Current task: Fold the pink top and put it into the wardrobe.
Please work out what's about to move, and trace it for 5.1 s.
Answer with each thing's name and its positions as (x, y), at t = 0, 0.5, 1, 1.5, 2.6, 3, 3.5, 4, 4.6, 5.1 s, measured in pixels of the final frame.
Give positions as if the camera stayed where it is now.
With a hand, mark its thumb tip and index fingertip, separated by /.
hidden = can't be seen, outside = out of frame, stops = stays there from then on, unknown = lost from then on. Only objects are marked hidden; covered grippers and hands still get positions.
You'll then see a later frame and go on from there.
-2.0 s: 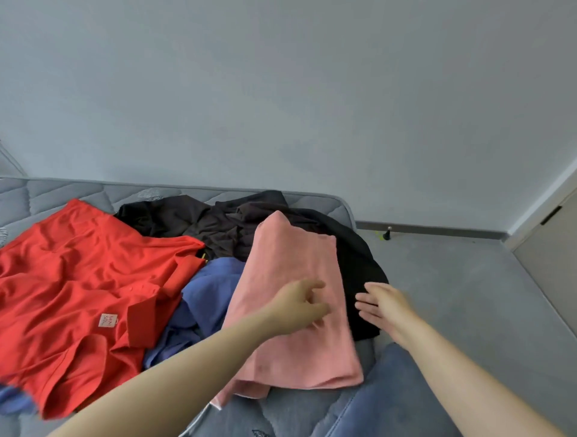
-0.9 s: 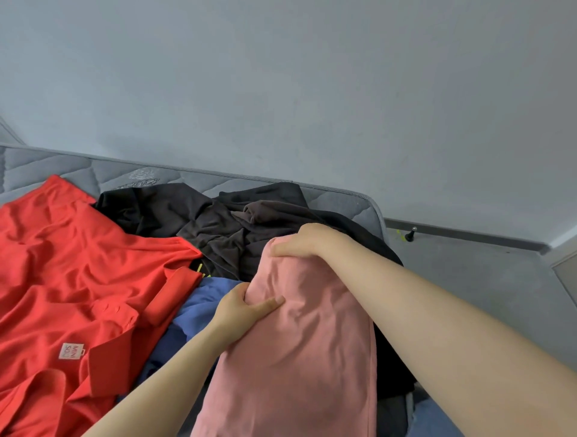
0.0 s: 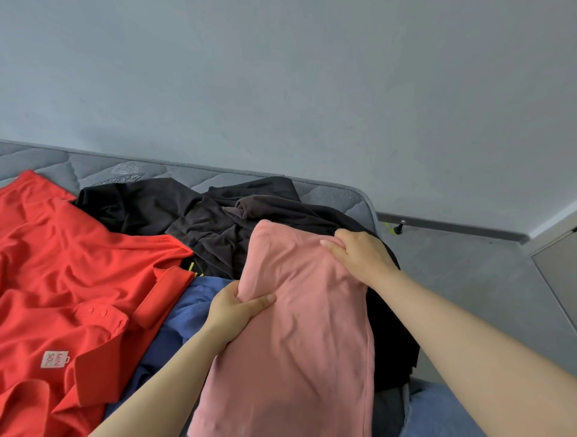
pink top: (296, 332) (297, 332) (329, 294) outside hidden hidden hidden hidden hidden hidden
left hand: (274, 295)/(258, 289) (275, 292)/(257, 287) (293, 254)/(278, 241) outside unknown
right hand: (322, 239)/(347, 250) (341, 280)/(358, 283) (377, 242)/(378, 238) outside unknown

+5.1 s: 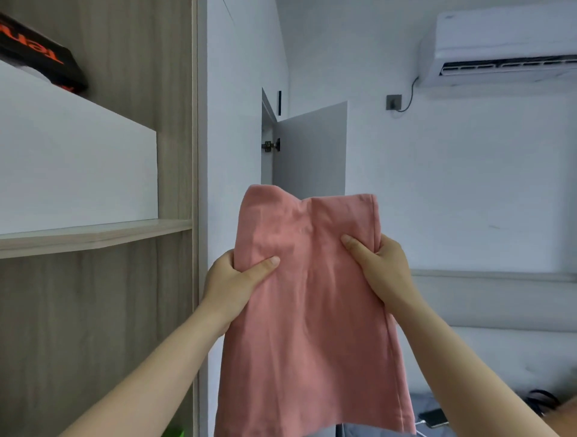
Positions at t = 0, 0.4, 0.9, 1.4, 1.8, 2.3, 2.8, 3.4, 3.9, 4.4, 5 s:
pink top: (309, 311) (304, 300) (315, 273) (313, 260) (303, 244) (284, 213) (258, 207) (235, 225) (237, 217) (234, 219) (250, 217)
left hand: (278, 259)/(266, 255) (285, 267)/(274, 268) (298, 252)/(289, 253) (293, 253)/(291, 251) (283, 236)/(279, 234) (260, 204)/(254, 200) (234, 193)/(234, 194) (219, 219)/(196, 217) (220, 210)/(205, 197) (226, 219)/(208, 212) (245, 221)/(234, 212)
right hand: (346, 235)/(348, 249) (335, 255)/(339, 263) (326, 239)/(329, 244) (319, 237)/(322, 240) (305, 223)/(304, 223) (276, 193)/(276, 191) (247, 182)/(245, 183) (228, 217)/(228, 218) (230, 204)/(230, 197) (231, 218)/(232, 214) (256, 216)/(254, 208)

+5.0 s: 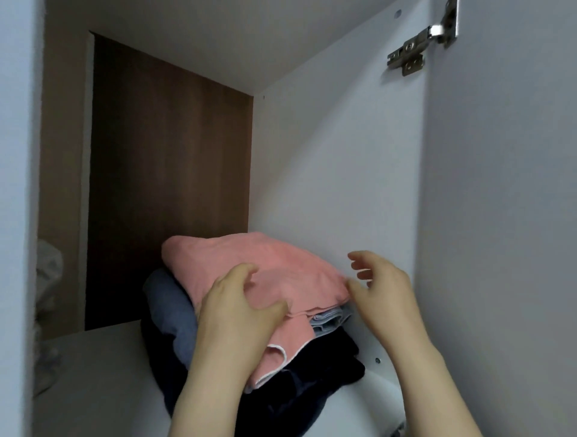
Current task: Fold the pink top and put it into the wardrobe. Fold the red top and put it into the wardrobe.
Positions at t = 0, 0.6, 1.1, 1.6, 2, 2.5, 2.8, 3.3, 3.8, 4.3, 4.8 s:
left hand: (284, 300)/(257, 264) outside/(397, 396) unknown
right hand: (352, 278)/(348, 252) outside unknown

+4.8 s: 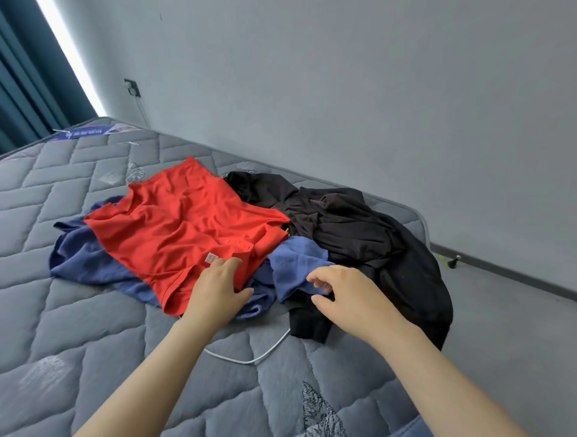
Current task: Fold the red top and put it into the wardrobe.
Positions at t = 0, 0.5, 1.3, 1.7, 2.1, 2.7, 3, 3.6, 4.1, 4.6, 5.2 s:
red polo shirt: (185, 227) (186, 226) (213, 238) (215, 242) (241, 259) (242, 255) (241, 249) (304, 260) (416, 154) (469, 68) outside
left hand: (250, 289)/(240, 260) (255, 270)/(249, 271) (300, 271)/(285, 271) (296, 277)/(284, 277) (326, 259)/(321, 260) (328, 286)/(318, 278) (324, 250)/(320, 247) (353, 149)/(351, 150) outside outside outside
right hand: (314, 291)/(304, 273) (326, 302)/(317, 288) (321, 314)/(321, 287) (316, 309)/(312, 307) (402, 329)/(404, 329) (375, 335)/(383, 337) (381, 313)/(382, 312) (431, 261)/(418, 252) outside outside unknown

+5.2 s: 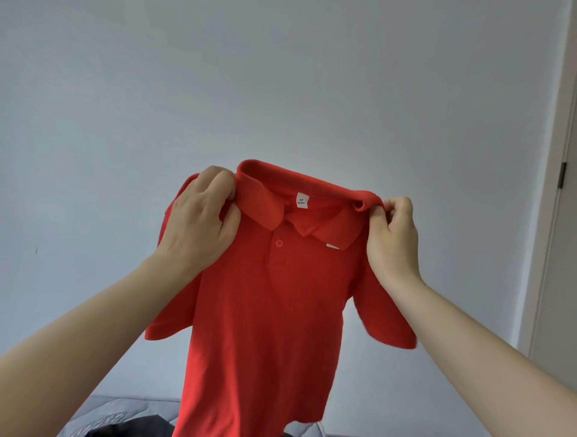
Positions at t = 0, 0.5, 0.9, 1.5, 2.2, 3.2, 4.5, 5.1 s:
red polo shirt: (266, 315) outside (249, 412) outside outside outside outside outside
left hand: (226, 205)/(226, 201) (158, 191)/(165, 190) (203, 263)/(205, 263) outside outside outside outside outside
right hand: (379, 202)/(379, 209) (421, 202)/(421, 210) (339, 262)/(338, 264) outside outside outside outside outside

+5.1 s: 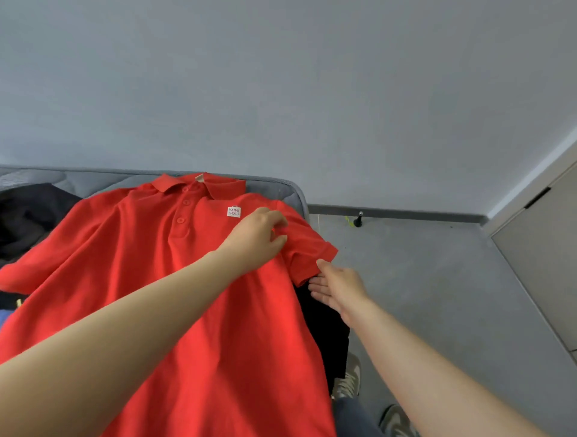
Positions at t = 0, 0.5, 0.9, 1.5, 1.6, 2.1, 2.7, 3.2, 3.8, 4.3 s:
red polo shirt: (185, 320) (208, 309) (212, 304) (220, 299) (217, 301) (215, 300) (200, 305) (199, 316) (186, 324) (148, 341)
left hand: (283, 235)/(285, 227) (302, 207)/(292, 197) (292, 217)/(286, 212) (286, 171)/(281, 172) (289, 173)/(284, 174) (291, 180)/(287, 178) (239, 183)/(246, 184) (245, 225)/(237, 213) (223, 256)/(208, 237) (82, 268)/(78, 266)
right hand: (316, 261)/(313, 273) (348, 207)/(346, 217) (333, 234)/(332, 239) (358, 209)/(358, 221) (353, 223)/(351, 235) (321, 256)/(321, 261) (308, 275)/(287, 253) (296, 291)/(296, 259) (298, 292)/(291, 270) (198, 270)/(193, 247)

